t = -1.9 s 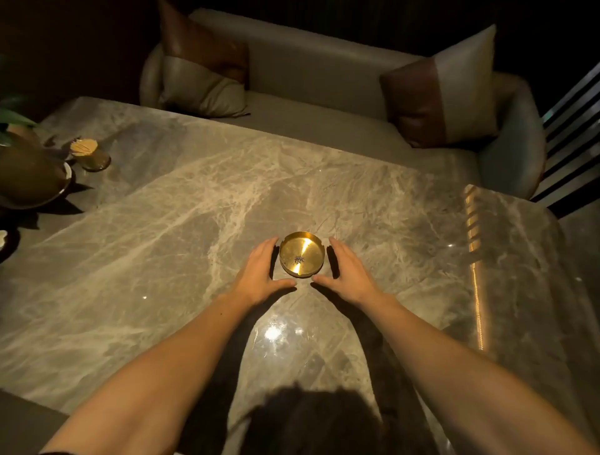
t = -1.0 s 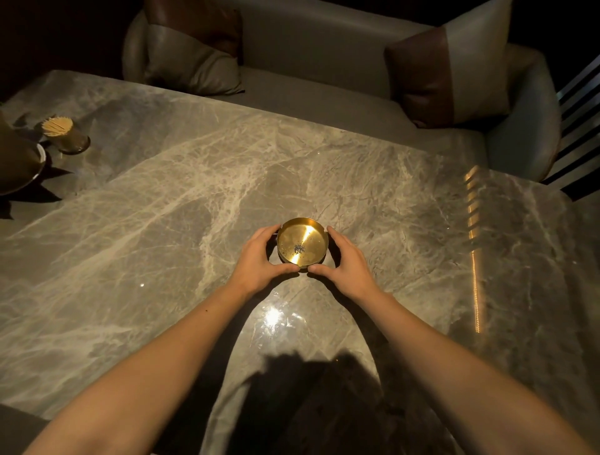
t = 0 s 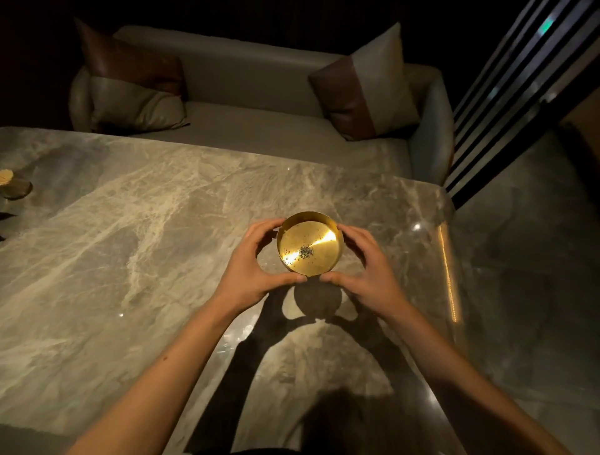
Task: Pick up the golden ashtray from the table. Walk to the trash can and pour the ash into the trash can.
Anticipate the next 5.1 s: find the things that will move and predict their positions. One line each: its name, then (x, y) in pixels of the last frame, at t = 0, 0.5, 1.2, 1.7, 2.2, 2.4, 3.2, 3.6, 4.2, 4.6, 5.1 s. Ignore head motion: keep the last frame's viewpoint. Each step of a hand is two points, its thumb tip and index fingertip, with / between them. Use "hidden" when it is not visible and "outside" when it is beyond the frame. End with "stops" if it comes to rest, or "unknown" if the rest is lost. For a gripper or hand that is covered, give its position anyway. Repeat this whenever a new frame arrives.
round golden metal ashtray: (309, 244) (374, 248) (426, 240) (540, 280) (553, 310) (551, 322) (503, 332) (470, 334) (444, 337) (435, 334) (430, 335)
left hand: (309, 282)/(293, 223) (371, 282)/(353, 227) (424, 274)/(410, 220) (544, 312)/(511, 261) (553, 337)/(523, 290) (555, 348)/(517, 302) (511, 349)/(479, 327) (472, 347)/(461, 333) (442, 342)/(437, 338) (433, 333)/(427, 334) (428, 329)/(415, 332)
right hand: (322, 280)/(336, 226) (381, 282)/(393, 230) (435, 274)/(451, 227) (550, 310)/(542, 266) (567, 341)/(561, 306) (569, 351)/(559, 317) (516, 347)/(505, 327) (479, 343)/(470, 332) (448, 339)/(448, 337) (440, 333)/(435, 337) (436, 333)/(432, 337)

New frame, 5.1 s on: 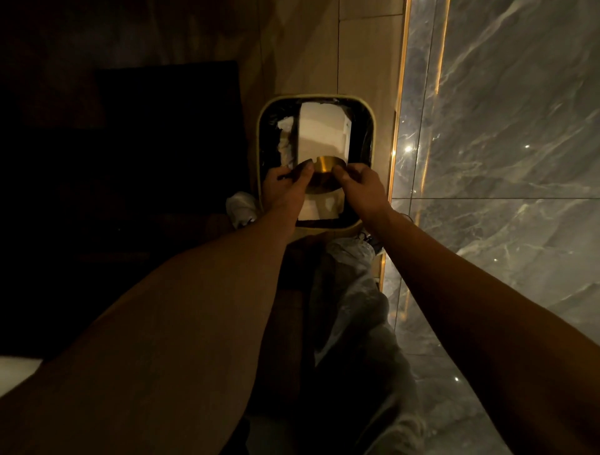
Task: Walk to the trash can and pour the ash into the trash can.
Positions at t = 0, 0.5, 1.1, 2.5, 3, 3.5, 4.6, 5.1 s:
left hand: (312, 165)/(294, 170) (322, 191)/(300, 159) (333, 202)/(306, 146) (341, 208)/(320, 154) (343, 211)/(320, 161) (342, 213)/(320, 162) (346, 213)/(328, 165) (343, 211)/(324, 161)
right hand: (335, 167)/(340, 170) (338, 173)/(337, 160) (350, 177)/(345, 153) (335, 196)/(329, 160) (332, 195)/(329, 160) (339, 198)/(330, 163) stops

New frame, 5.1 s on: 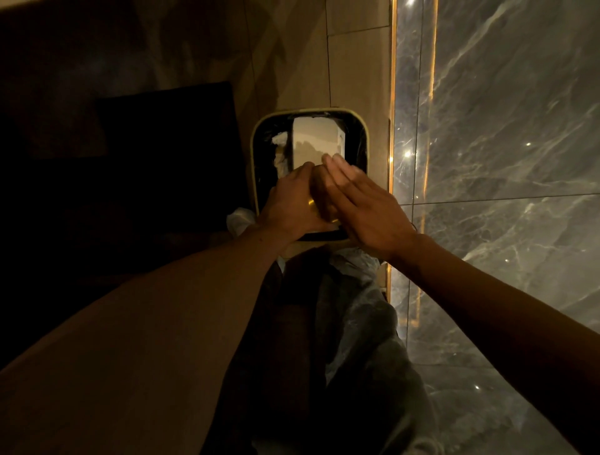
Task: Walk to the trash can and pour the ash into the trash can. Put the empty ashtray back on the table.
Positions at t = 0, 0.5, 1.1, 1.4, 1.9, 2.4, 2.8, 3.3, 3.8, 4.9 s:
round golden metal ashtray: (321, 194) (318, 193) (333, 186) (334, 182) (394, 149) (537, 118) hidden hidden hidden hidden
left hand: (341, 223)/(318, 174) (330, 225)/(303, 163) (340, 173)/(330, 182) (315, 155)/(319, 166) (397, 221)/(366, 99) (515, 309)/outside unknown
right hand: (335, 209)/(327, 172) (335, 218)/(339, 168) (361, 176)/(349, 168) (369, 161)/(357, 166) (466, 109)/(440, 117) (565, 303)/outside unknown

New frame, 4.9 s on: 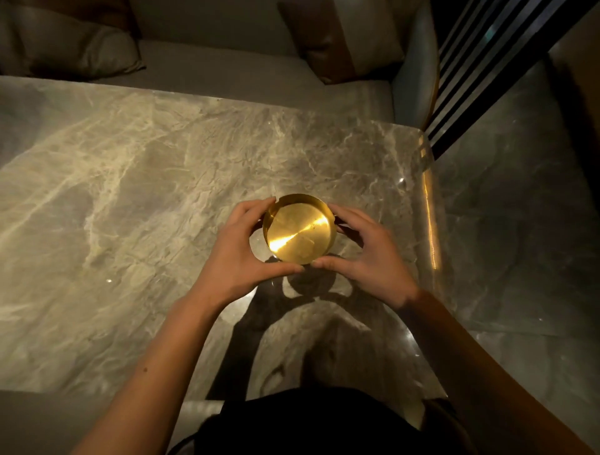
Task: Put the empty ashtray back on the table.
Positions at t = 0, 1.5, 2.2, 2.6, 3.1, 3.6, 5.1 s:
round golden metal ashtray: (299, 229) (29, 189) outside outside outside outside outside
left hand: (304, 272)/(280, 199) (23, 236)/(10, 156) outside outside outside outside outside
right hand: (311, 265)/(323, 204) (41, 231)/(57, 162) outside outside outside outside outside

